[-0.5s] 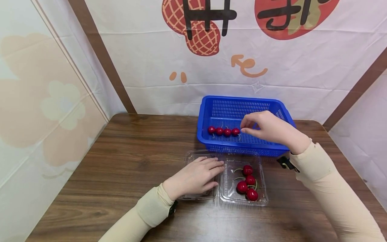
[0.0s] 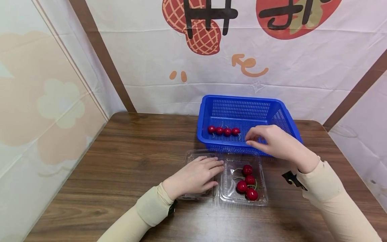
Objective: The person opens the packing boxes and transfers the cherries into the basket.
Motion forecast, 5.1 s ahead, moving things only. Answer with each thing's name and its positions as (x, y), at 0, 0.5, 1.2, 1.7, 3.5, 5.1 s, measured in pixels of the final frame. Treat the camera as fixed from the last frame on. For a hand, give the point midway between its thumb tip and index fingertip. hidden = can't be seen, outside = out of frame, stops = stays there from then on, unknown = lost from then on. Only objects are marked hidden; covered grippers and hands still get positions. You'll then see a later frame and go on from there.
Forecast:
red cherry: (241, 187) (241, 187) (241, 187) (241, 187) (237, 182) (237, 177)
right hand: (239, 143) (237, 154) (233, 168) (232, 175) (229, 184) (227, 178)

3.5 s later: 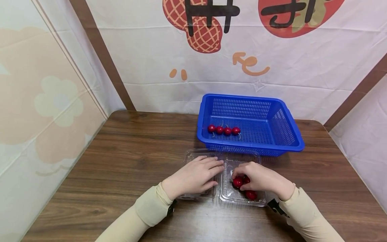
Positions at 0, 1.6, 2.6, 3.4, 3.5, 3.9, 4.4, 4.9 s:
red cherry: (238, 182) (237, 177) (240, 171) (243, 165) (244, 165) (247, 160) (250, 151) (251, 141)
right hand: (229, 184) (227, 178) (231, 172) (234, 167) (234, 167) (238, 163) (240, 154) (242, 144)

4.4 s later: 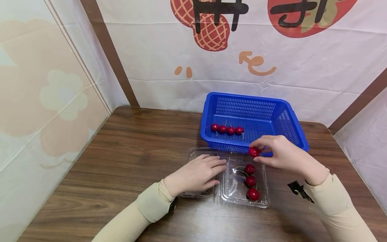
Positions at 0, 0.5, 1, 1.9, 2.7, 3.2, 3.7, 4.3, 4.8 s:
red cherry: (254, 152) (256, 142) (258, 132) (256, 122) (251, 119) (249, 119) (248, 120) (248, 121) (249, 125)
right hand: (244, 154) (246, 144) (248, 135) (246, 124) (242, 121) (241, 120) (239, 122) (239, 123) (241, 126)

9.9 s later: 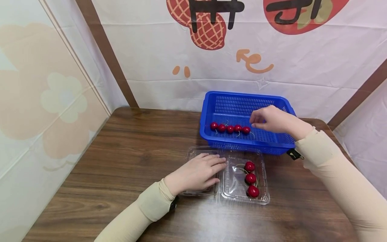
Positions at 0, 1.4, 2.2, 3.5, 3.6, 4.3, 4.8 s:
right hand: (245, 126) (246, 144) (243, 154) (239, 165) stops

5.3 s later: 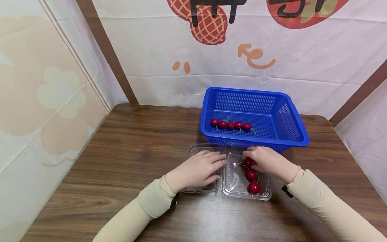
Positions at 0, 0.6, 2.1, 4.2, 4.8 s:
red cherry: (250, 161) (249, 161) (253, 157) (262, 142) (262, 136)
right hand: (240, 163) (238, 163) (242, 159) (250, 145) (251, 139)

